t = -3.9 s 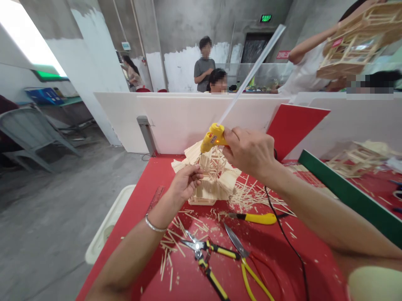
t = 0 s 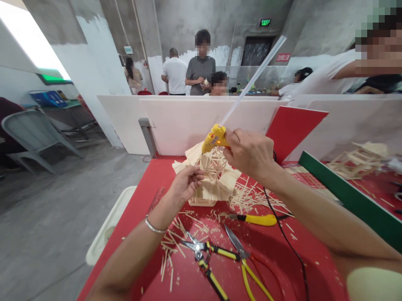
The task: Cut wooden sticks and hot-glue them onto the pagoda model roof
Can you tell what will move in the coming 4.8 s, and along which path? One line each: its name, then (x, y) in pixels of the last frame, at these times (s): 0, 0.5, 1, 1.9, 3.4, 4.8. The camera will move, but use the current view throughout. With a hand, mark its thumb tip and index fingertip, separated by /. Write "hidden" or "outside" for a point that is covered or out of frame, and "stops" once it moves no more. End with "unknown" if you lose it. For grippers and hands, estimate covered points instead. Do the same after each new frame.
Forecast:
yellow hot glue gun: (217, 137) (217, 140) (218, 141) (266, 178) (278, 244) (278, 244)
left hand: (199, 168)/(199, 168) (199, 168)/(198, 169) (197, 169)/(198, 170) (197, 199)/(195, 193) (209, 236)/(210, 256) (174, 234)/(177, 234)
right hand: (230, 145)/(225, 131) (228, 146)/(226, 134) (228, 147)/(226, 134) (275, 197)/(276, 182) (254, 249)/(257, 261) (208, 263)/(215, 235)

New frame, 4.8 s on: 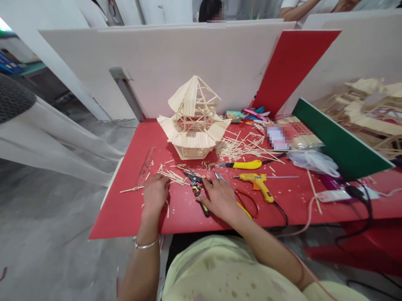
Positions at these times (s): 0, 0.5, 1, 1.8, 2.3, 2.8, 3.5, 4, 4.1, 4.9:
thin wooden stick: hidden hidden hidden (197, 155) (187, 125) (183, 113) stops
left hand: (168, 182)/(171, 182) (169, 180)/(171, 180) (170, 179)/(173, 181) (199, 159)/(200, 160) (190, 133)/(189, 139) (186, 119)/(184, 125) (183, 118)/(182, 120) (184, 116)/(183, 119) stops
right hand: (198, 197)/(204, 179) (205, 200)/(208, 177) (204, 190)/(205, 176) (200, 145)/(200, 152) (189, 120)/(189, 127) (188, 115)/(184, 119) (191, 119)/(187, 120) (192, 120)/(186, 113) (193, 121)/(185, 109) (193, 122)/(185, 105)

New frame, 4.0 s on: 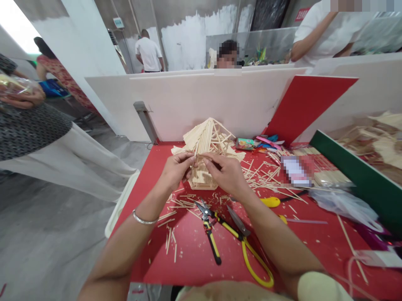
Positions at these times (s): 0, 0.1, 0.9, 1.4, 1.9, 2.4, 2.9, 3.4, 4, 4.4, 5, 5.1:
black and yellow snips: (212, 222) (212, 222) (212, 222) (212, 222) (212, 222) (212, 222) (212, 222) (228, 234) (226, 232) (223, 228) (224, 232) (224, 231)
thin wooden stick: (197, 151) (197, 150) (196, 151) (197, 150) (197, 150) (193, 167) (208, 194) (195, 202) (207, 207) (209, 212) (210, 220) (210, 218)
left hand: (199, 157)/(197, 157) (199, 157)/(197, 158) (199, 156)/(197, 158) (199, 154)/(198, 161) (198, 154)/(198, 161) (190, 178)/(192, 177) (208, 204)/(209, 204) (195, 212)/(196, 213) (203, 220)/(204, 225) (205, 224)/(205, 232) (207, 231)/(205, 238) (207, 230)/(205, 237)
right hand: (207, 162)/(200, 153) (207, 162)/(200, 149) (207, 161)/(200, 144) (207, 160)/(200, 143) (207, 160)/(199, 142) (232, 209)/(229, 206) (213, 249)/(222, 216) (246, 241)/(227, 260) (232, 262)/(223, 226) (229, 254)/(226, 219) (233, 257)/(225, 227) (232, 257)/(226, 226)

